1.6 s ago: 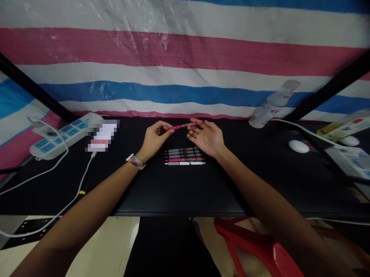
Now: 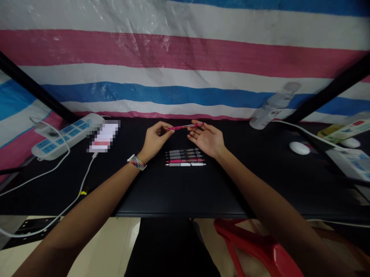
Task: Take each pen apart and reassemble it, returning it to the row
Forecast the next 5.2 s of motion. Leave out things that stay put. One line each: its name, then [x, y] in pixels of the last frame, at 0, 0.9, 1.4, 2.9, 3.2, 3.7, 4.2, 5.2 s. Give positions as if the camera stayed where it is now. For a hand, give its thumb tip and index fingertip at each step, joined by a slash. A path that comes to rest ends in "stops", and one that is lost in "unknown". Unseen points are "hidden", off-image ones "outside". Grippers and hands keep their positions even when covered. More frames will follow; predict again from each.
pink pen: [185, 126] [185, 127] [185, 128] [185, 127] [185, 126] [185, 126] [185, 127] [185, 147]
left hand: [175, 130]/[172, 128] [176, 132]/[173, 131] [176, 131]/[173, 130] [176, 131]/[173, 130] [175, 131]/[173, 129] [176, 131]/[173, 130] [177, 132]/[174, 130] [181, 147]/[180, 148]
right hand: [202, 122]/[195, 121] [202, 122]/[195, 122] [200, 123]/[195, 122] [200, 121]/[195, 121] [201, 120]/[195, 121] [202, 118]/[194, 122] [203, 118]/[195, 122] [193, 146]/[191, 146]

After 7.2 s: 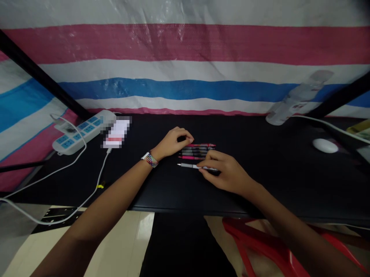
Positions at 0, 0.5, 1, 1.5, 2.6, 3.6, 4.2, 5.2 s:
white pen with grey grip: [197, 166] [202, 155] [196, 127] [195, 127] [197, 125] [204, 120] [202, 122] [196, 125]
left hand: [193, 140]/[193, 142] [186, 124]/[191, 131] [189, 128]/[189, 129] [184, 121]/[182, 137] [184, 120]/[180, 133] [179, 122]/[178, 119] [183, 125]/[181, 121] [183, 121]/[185, 120]
right hand: [201, 166]/[197, 168] [205, 158]/[203, 158] [203, 126]/[203, 125] [203, 128]/[204, 124] [207, 125]/[207, 122] [219, 118]/[216, 118] [215, 121]/[214, 119] [210, 122]/[209, 122]

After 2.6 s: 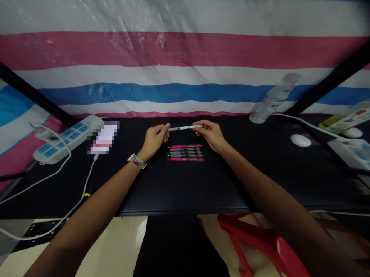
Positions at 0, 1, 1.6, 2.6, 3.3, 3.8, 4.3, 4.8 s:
white pen with grey grip: [184, 128] [191, 123] [189, 124] [184, 127] [184, 128] [184, 127] [184, 127] [184, 125]
left hand: [171, 123]/[168, 136] [167, 125]/[165, 122] [170, 128]/[169, 124] [170, 124]/[172, 124] [172, 127]/[173, 121] [174, 128]/[173, 133] [175, 129]/[175, 129] [173, 128]/[173, 125]
right hand: [193, 128]/[193, 124] [204, 120]/[202, 120] [200, 123]/[200, 121] [196, 124]/[195, 124] [195, 125]/[194, 125] [195, 126]/[194, 124] [195, 126]/[194, 124] [202, 121]/[192, 120]

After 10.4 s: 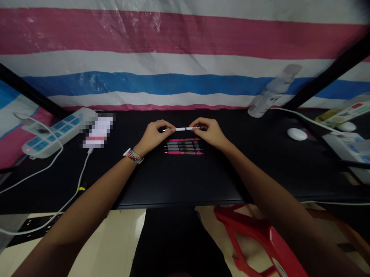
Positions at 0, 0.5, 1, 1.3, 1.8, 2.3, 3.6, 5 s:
white pen with grey grip: [183, 129] [183, 135] stops
pink pen: [184, 152] [184, 152] [184, 152] [184, 152] [184, 152] [184, 152] [181, 153] [184, 121]
left hand: [175, 129]/[176, 129] [176, 135]/[178, 136] [172, 126]/[173, 123] [173, 124]/[176, 126] [172, 125]/[176, 129] [171, 125]/[176, 128] [161, 112]/[171, 124] [173, 119]/[171, 125]
right hand: [192, 129]/[190, 128] [192, 135]/[189, 137] [193, 126]/[190, 126] [192, 127]/[188, 125] [192, 127]/[188, 126] [189, 130]/[185, 132] [176, 154]/[178, 155] [195, 120]/[196, 119]

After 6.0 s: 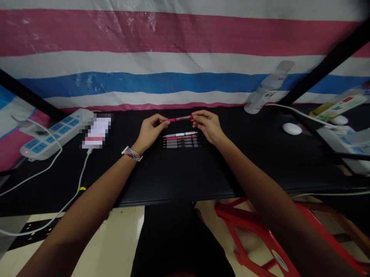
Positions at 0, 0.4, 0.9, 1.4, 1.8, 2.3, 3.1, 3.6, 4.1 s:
left hand: [171, 119]/[168, 122] [171, 119]/[167, 120] [165, 118]/[163, 115] [162, 119]/[160, 114] [162, 118]/[161, 115] [168, 120]/[165, 118] [170, 120]/[168, 114] [172, 123]/[168, 110] [171, 121]/[170, 120]
right hand: [190, 115]/[192, 115] [191, 115]/[193, 114] [196, 113]/[198, 114] [201, 111]/[202, 113] [203, 107]/[206, 113] [193, 111]/[198, 115] [191, 110]/[194, 116] stops

